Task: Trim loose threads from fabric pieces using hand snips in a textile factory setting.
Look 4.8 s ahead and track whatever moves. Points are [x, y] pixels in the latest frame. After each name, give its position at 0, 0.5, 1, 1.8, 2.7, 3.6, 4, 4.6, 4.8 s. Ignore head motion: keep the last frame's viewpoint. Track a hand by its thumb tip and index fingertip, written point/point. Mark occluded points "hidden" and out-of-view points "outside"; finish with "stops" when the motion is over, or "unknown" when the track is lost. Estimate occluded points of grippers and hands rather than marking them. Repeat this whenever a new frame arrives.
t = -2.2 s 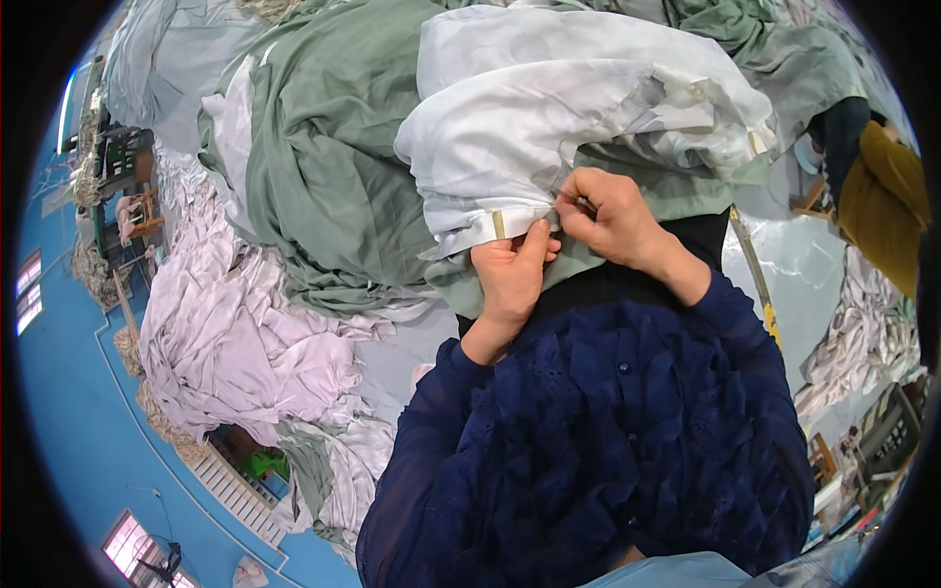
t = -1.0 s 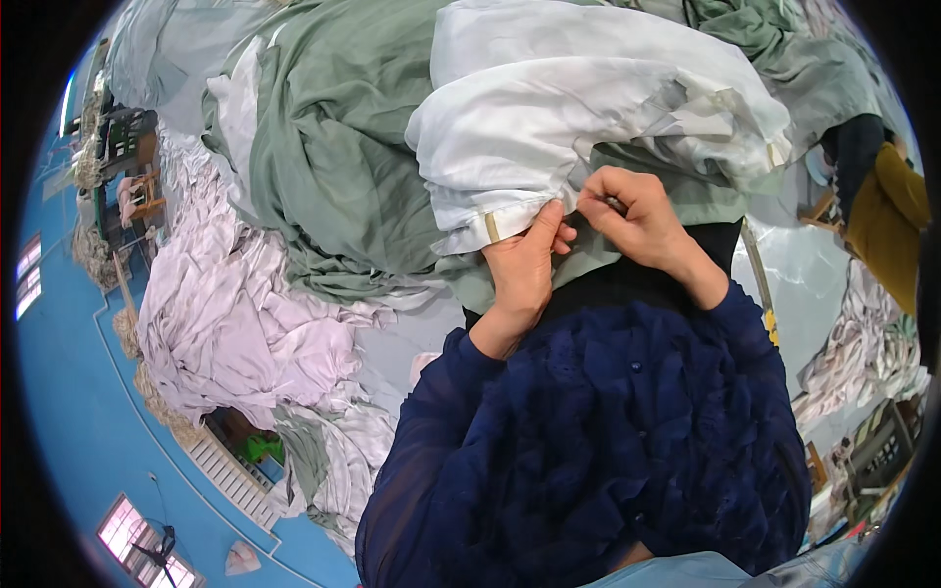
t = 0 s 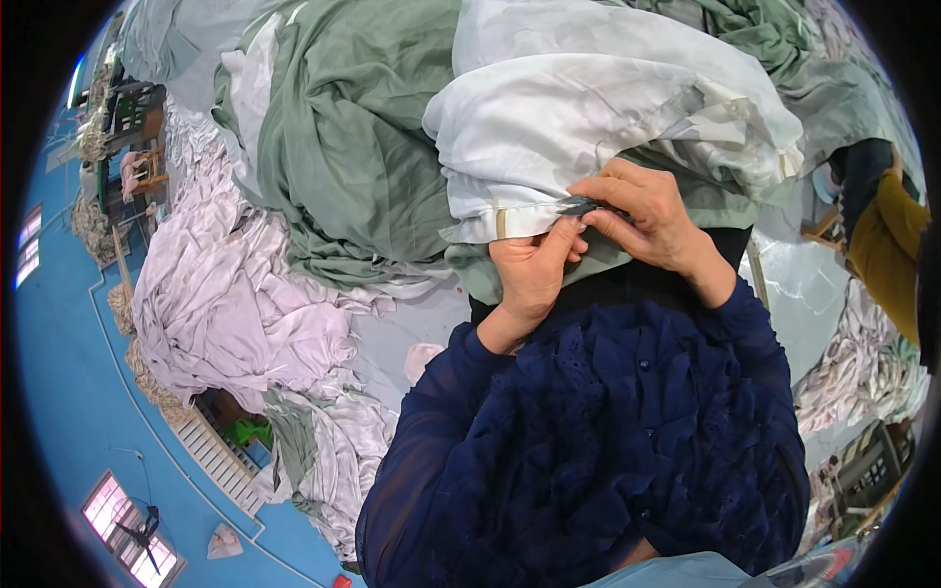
black thread snips: [585, 206] [590, 205] [589, 200] [588, 200] [584, 199] [603, 191] [647, 152] [623, 185] [641, 166]
right hand: [592, 218]/[580, 187] [595, 215]/[585, 191] [596, 213]/[586, 187] [592, 212]/[582, 188] [589, 212]/[577, 186] [584, 207]/[577, 177] [620, 154]/[627, 160] [604, 188]/[613, 183] [620, 181]/[627, 170]

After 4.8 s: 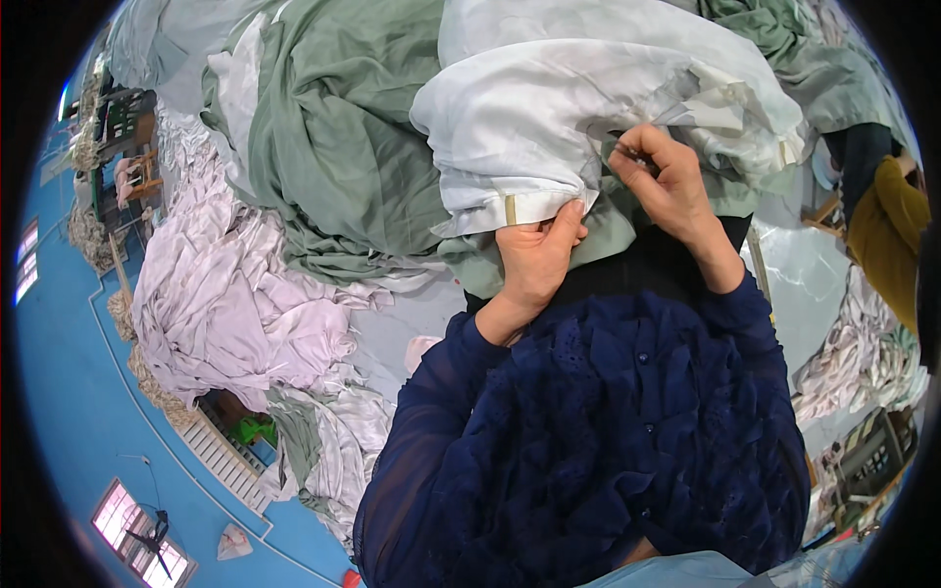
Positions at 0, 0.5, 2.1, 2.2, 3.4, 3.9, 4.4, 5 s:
black thread snips: [638, 154] [605, 197] [597, 191] [596, 191] [608, 183] [737, 119] [669, 140] [575, 175]
white and green fabric cover: [581, 97] [583, 95] [580, 96] [580, 96] [577, 96] [578, 93] [583, 88] [604, 82]
left hand: [576, 204]/[578, 200] [577, 202]/[580, 199] [578, 203]/[581, 196] [578, 203]/[581, 196] [579, 203]/[579, 196] [573, 203]/[577, 198] [554, 198]/[557, 192] [546, 207]/[550, 195]
right hand: [616, 169]/[624, 158] [608, 208]/[605, 187] [596, 199]/[598, 185] [595, 199]/[597, 184] [583, 193]/[585, 176] [714, 120]/[711, 121] [761, 178]/[758, 146] [587, 180]/[582, 165]

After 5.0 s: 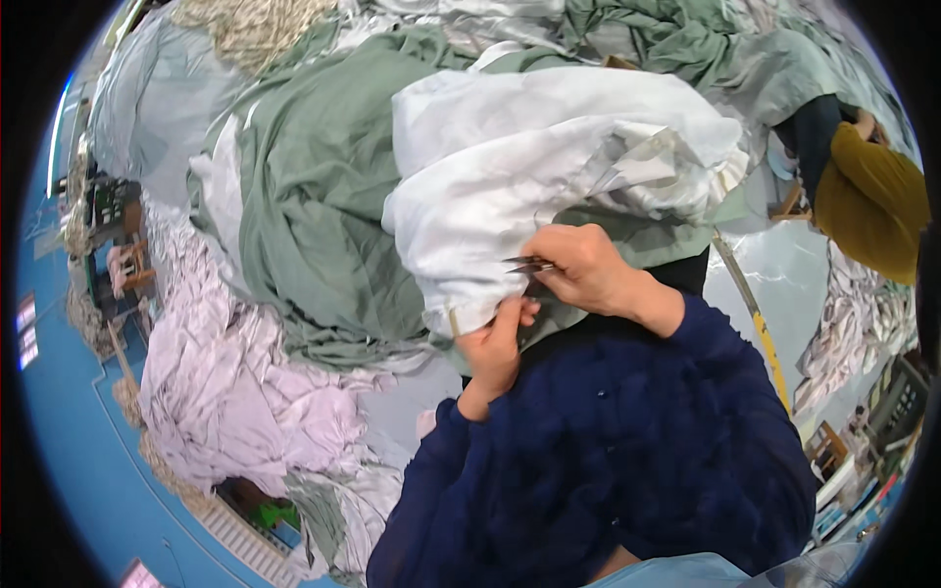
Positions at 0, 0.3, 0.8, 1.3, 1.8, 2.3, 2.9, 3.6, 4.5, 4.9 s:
black thread snips: [532, 265] [720, 227] [566, 231] [629, 155] [682, 90] [643, 167] [620, 65] [560, 132] [650, 153] [648, 159]
white and green fabric cover: [544, 169] [544, 166] [568, 155] [554, 170] [553, 162] [536, 173] [530, 143] [547, 177] [541, 176] [547, 166]
left hand: [513, 296]/[514, 285] [481, 305]/[482, 296] [475, 304]/[463, 284] [477, 225]/[475, 226] [494, 184]/[489, 187] [476, 203]/[475, 203] [402, 142]/[410, 145] [474, 206]/[478, 186] [408, 251]/[403, 238] [552, 226]/[567, 210]
right hand: [544, 265]/[536, 255] [687, 218]/[677, 204] [569, 228]/[545, 213] [633, 155]/[635, 165] [648, 100]/[649, 106] [598, 154]/[607, 138] [565, 106]/[571, 106] [542, 162]/[524, 145] [635, 144]/[634, 135] [633, 158]/[626, 143]

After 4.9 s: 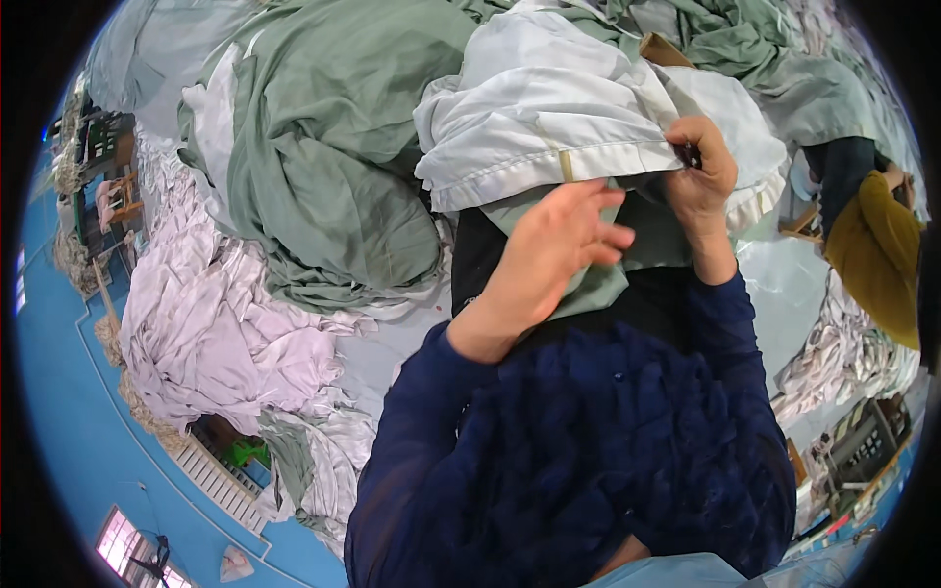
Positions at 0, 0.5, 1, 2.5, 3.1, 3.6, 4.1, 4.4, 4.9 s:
black thread snips: [691, 154] [676, 180] [618, 173] [606, 168] stops
white and green fabric cover: [581, 135] [569, 140] [561, 141] [574, 131] [570, 131] [567, 130] [567, 129] [570, 128] [580, 122]
left hand: [583, 207]/[600, 191] [573, 164]/[572, 147] [576, 168]/[583, 154] [573, 170]/[583, 162] stops
right hand: [674, 149]/[673, 133] [632, 186]/[642, 141] [598, 165]/[600, 157] [611, 175]/[603, 153] [614, 175]/[607, 151] [610, 177]/[602, 152] [609, 176]/[605, 157] [614, 172]/[610, 154] [594, 182]/[579, 145]

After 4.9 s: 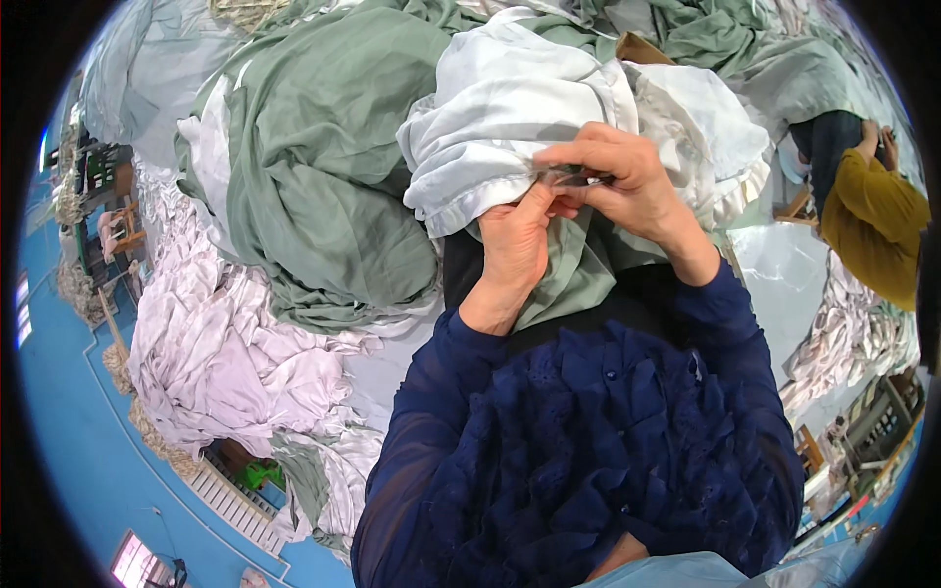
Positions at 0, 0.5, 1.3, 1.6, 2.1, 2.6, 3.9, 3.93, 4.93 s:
black thread snips: [582, 175] [713, 135] [629, 184] [663, 184] [790, 231] [648, 204] [697, 168] [698, 165] [623, 102]
white and green fabric cover: [551, 129] [574, 143] [574, 150] [574, 153] [576, 152] [557, 154] [524, 179] [525, 179] [577, 322]
left hand: [545, 178]/[553, 169] [538, 181]/[543, 169] [578, 200]/[572, 192] [580, 198]/[573, 188] [583, 208]/[578, 200] [571, 209]/[574, 215] [359, 275]/[395, 257] [360, 277]/[396, 259] [187, 572]/[142, 541]
right hand: [570, 187]/[550, 152] [692, 124]/[688, 128] [604, 189]/[601, 179] [635, 173]/[637, 172] [787, 219]/[790, 210] [633, 202]/[612, 180] [681, 160]/[670, 141] [682, 159]/[671, 141] [585, 92]/[584, 62]

